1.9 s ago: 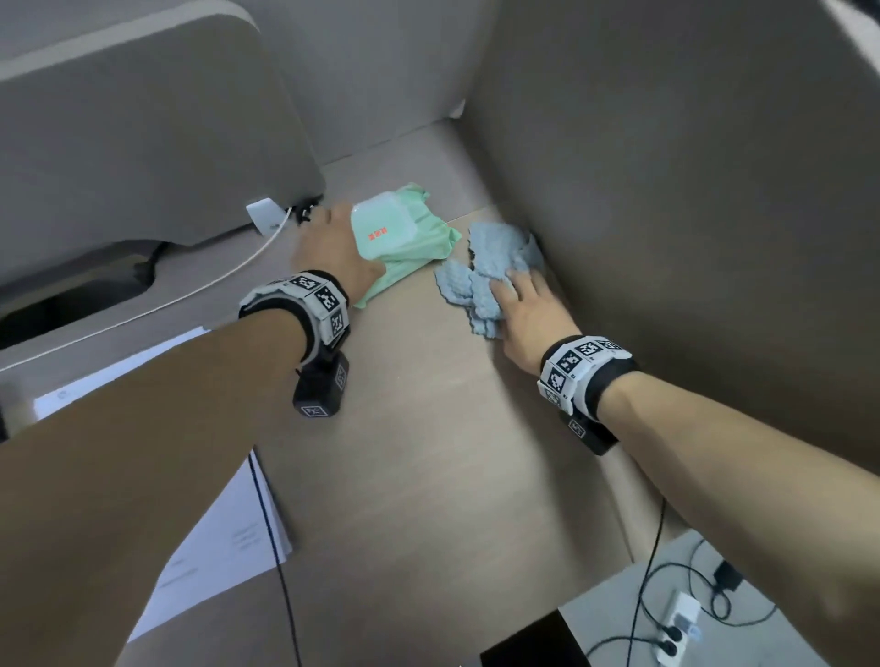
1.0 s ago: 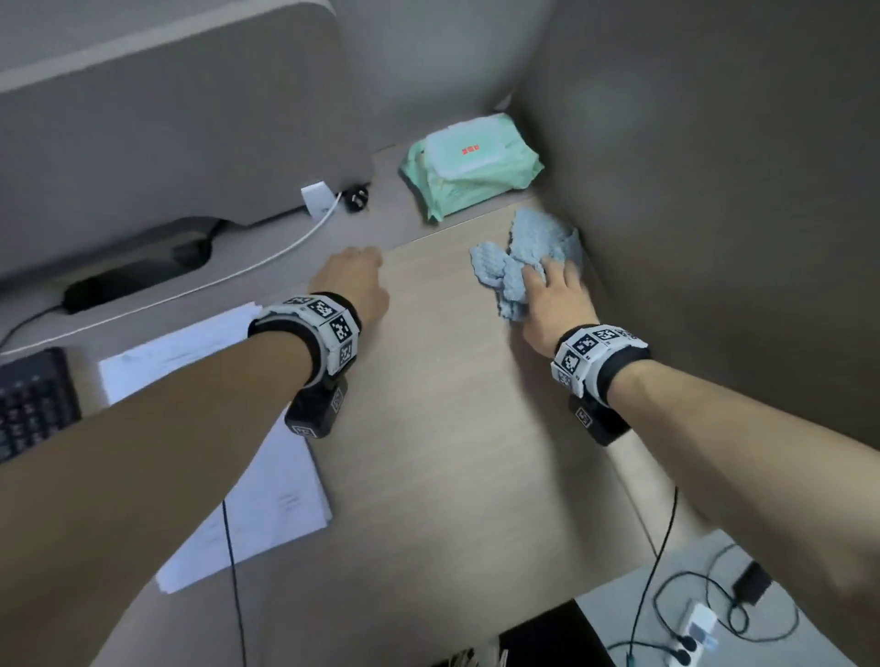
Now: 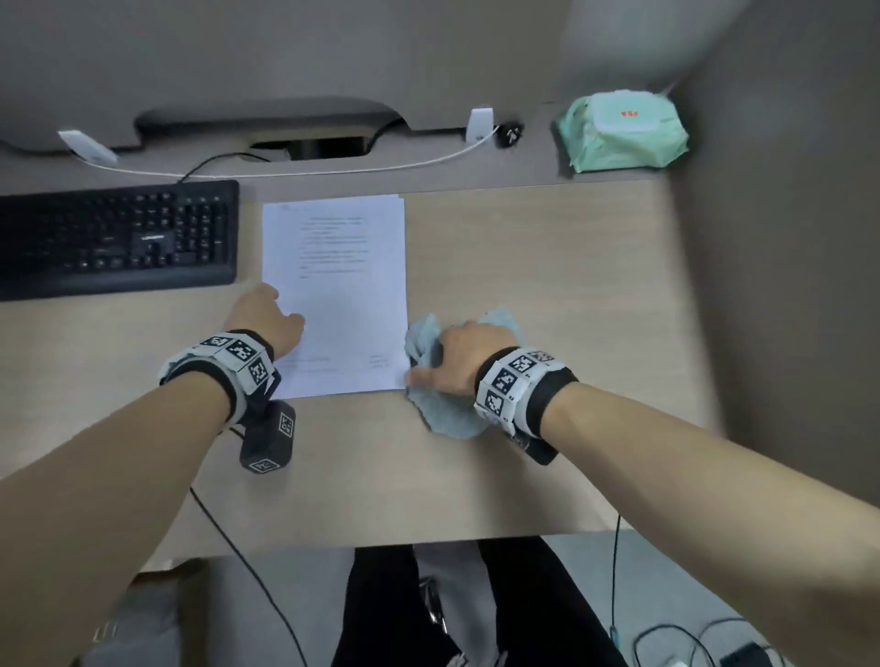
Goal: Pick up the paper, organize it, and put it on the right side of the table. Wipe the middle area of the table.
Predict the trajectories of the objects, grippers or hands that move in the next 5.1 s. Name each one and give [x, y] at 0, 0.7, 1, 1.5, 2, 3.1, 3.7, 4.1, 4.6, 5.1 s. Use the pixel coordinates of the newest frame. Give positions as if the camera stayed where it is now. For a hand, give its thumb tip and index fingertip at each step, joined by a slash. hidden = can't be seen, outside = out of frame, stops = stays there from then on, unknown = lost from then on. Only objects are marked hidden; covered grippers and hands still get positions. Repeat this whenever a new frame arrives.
light blue cloth: [457, 374] [463, 388] [463, 388] [463, 388] [463, 388] [463, 388] [463, 388] [463, 388] [464, 375] [472, 297]
stack of printed white paper: [335, 294] [311, 289] [304, 295] [292, 266] [226, 201] [435, 186] [609, 291] [603, 297] [637, 290] [637, 290]
left hand: [293, 316]/[271, 294] [284, 293]/[281, 299] [279, 289]/[271, 297] [210, 295]/[222, 274] [141, 266]/[147, 229] [346, 204]/[356, 188] [585, 293]/[587, 287] [579, 297]/[584, 290] [400, 260]/[415, 254] [297, 309]/[302, 271]
right hand: [407, 372]/[447, 360] [352, 304]/[368, 305] [349, 309]/[359, 308] [346, 293]/[352, 277] [303, 198]/[304, 198] [524, 163]/[534, 168] [700, 299]/[701, 293] [685, 309]/[683, 307] [514, 318]/[520, 313] [452, 342]/[450, 307]

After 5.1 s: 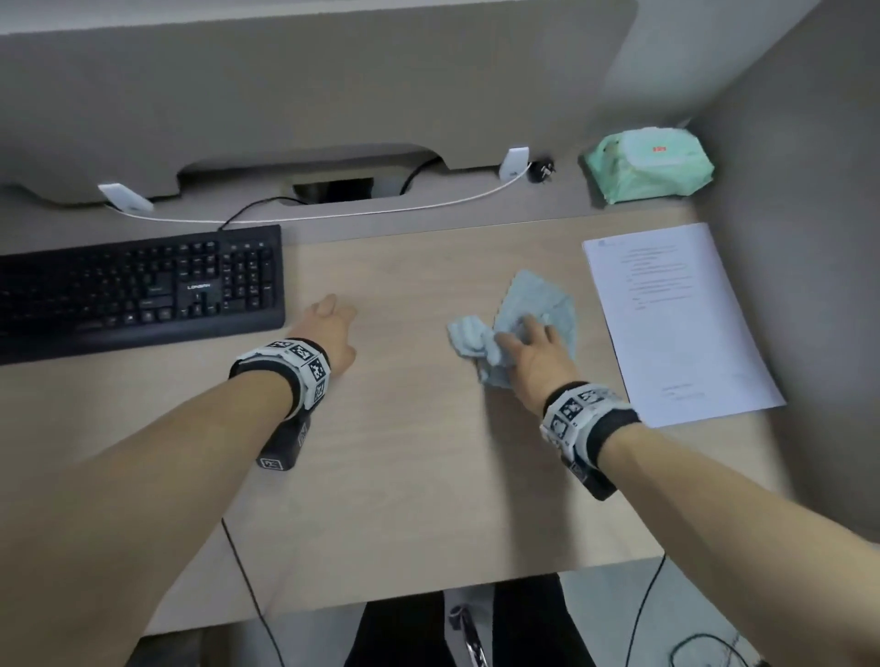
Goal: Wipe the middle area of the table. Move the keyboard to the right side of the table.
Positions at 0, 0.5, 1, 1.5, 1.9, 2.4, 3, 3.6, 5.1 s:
light blue cloth: [517, 327] [459, 301] [390, 301] [448, 228] [483, 232] [328, 337] [341, 264] [350, 309] [169, 388]
black keyboard: [124, 294] [124, 294] [124, 294] [124, 294] [124, 294] [124, 294] [124, 294] [124, 294] [232, 301]
left hand: [350, 351]/[350, 312] [343, 352]/[353, 309] [343, 354]/[353, 312] [342, 352]/[351, 310] [342, 354]/[352, 308] [250, 359]/[254, 366] [161, 392]/[159, 353] [152, 398]/[157, 357] outside
right hand: [508, 374]/[501, 340] [470, 349]/[457, 306] [406, 344]/[395, 302] [433, 269]/[429, 225] [477, 266]/[482, 225] [350, 370]/[322, 329] [340, 304]/[334, 262] [329, 355]/[339, 312] [227, 268]/[269, 260]

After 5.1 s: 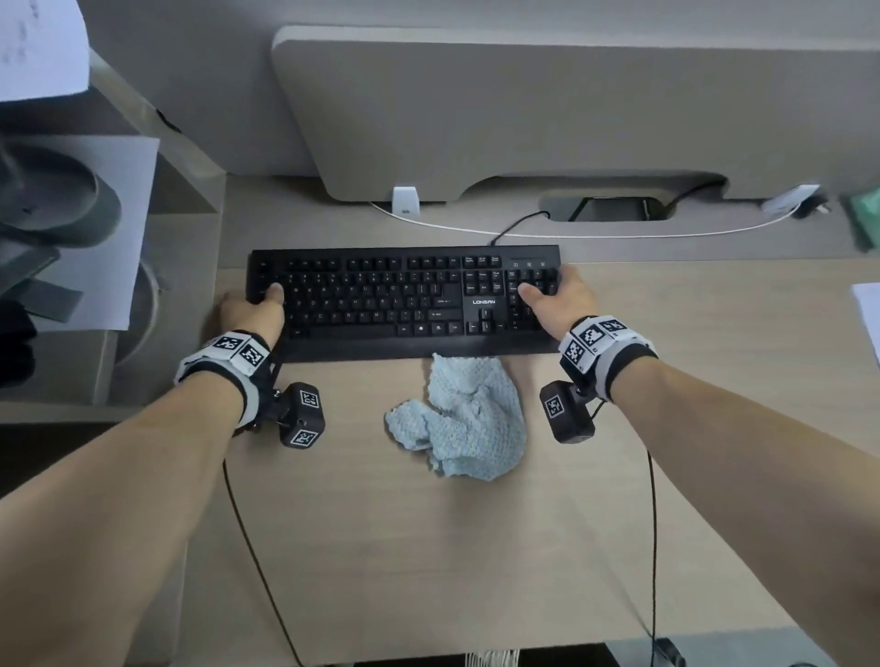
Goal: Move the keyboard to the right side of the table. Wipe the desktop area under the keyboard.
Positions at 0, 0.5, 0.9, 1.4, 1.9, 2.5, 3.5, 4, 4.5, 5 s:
light blue cloth: [463, 418] [463, 418] [463, 418] [463, 418] [463, 418] [468, 416] [548, 283] [548, 266] [450, 271] [321, 338]
black keyboard: [406, 301] [528, 297] [708, 318] [754, 335] [769, 337] [789, 323] stops
left hand: [275, 288]/[253, 300] [420, 261]/[379, 286] [672, 289]/[615, 308] [744, 311]/[693, 333] [718, 338]/[674, 323] [403, 394]/[379, 374] [347, 401]/[332, 386] [351, 399]/[334, 392] [345, 397]/[336, 386] [296, 412]/[294, 388]
right hand: [525, 285]/[550, 279] [688, 268]/[701, 291] outside outside outside [527, 425]/[525, 369] [536, 331]/[534, 288] [532, 313]/[535, 274] [461, 324]/[444, 281] [344, 392]/[312, 354]

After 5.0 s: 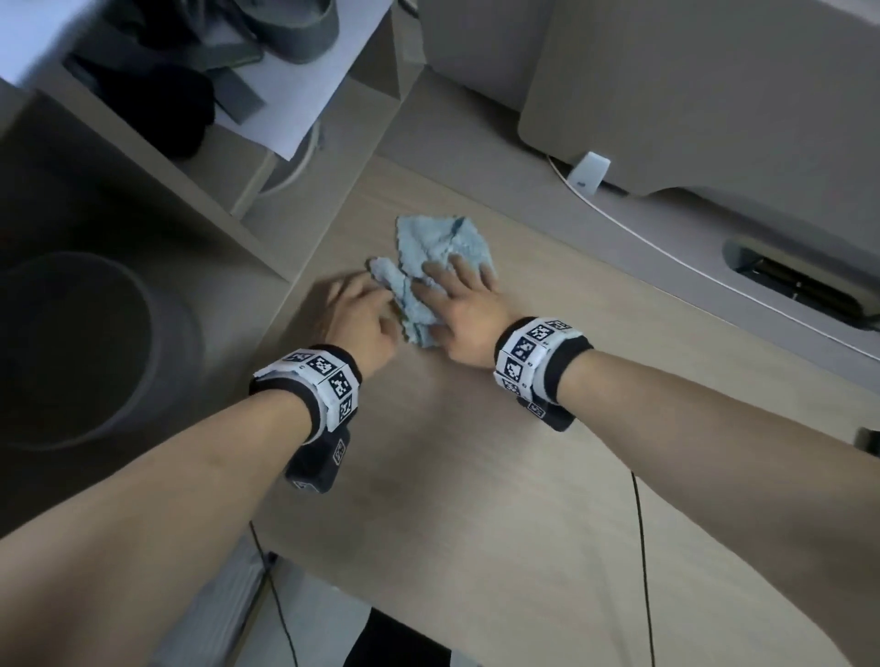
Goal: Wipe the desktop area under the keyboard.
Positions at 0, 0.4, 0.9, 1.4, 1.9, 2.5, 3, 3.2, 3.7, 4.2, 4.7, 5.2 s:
light blue cloth: [432, 267] [388, 208] [373, 185] [476, 206] [534, 209] [346, 261] [346, 306] [389, 343] [462, 353] [759, 372] [496, 304] [336, 317]
left hand: [382, 323]/[389, 300] [340, 322]/[342, 276] [332, 332]/[344, 283] [333, 331]/[341, 281] [334, 327]/[344, 277] [260, 394]/[253, 362] [270, 402]/[251, 355] [272, 396]/[252, 356] [356, 409]/[347, 359] [394, 429]/[394, 365] [284, 496]/[274, 439] [182, 548]/[185, 495]
right hand: [433, 330]/[421, 277] [391, 267]/[378, 215] [388, 229]/[375, 182] [461, 264]/[461, 211] [485, 251]/[509, 210] [334, 329]/[323, 274] [342, 371]/[330, 314] [409, 400]/[384, 353] [460, 418]/[447, 362] [717, 412]/[742, 368] [472, 365]/[474, 309] [318, 382]/[321, 327]

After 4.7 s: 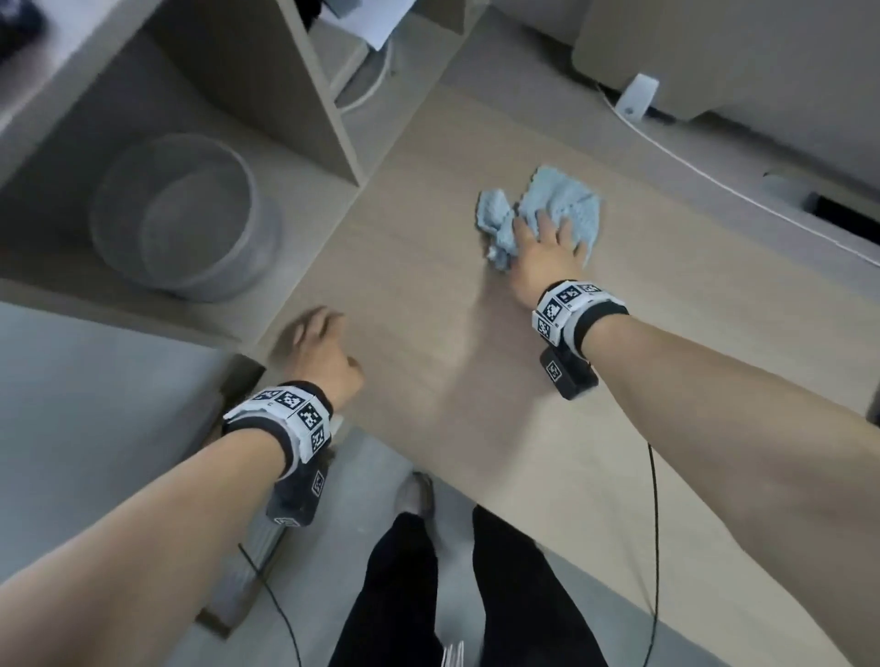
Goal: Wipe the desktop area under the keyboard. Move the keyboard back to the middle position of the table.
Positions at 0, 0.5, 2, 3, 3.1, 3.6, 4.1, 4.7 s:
light blue cloth: [539, 216] [423, 212] [370, 268] hidden hidden hidden [329, 326] [329, 326]
black keyboard: outside outside outside outside outside outside [632, 249] [565, 190]
left hand: [343, 361]/[336, 316] [255, 398]/[257, 360] [343, 359]/[346, 333] outside/[865, 395] outside/[860, 391] [857, 340]/[787, 324] [548, 159]/[515, 174] [464, 121]/[459, 121]
right hand: [514, 268]/[518, 219] [376, 272]/[381, 227] [461, 339]/[478, 293] outside outside outside [791, 282]/[823, 320] [695, 208]/[731, 246]

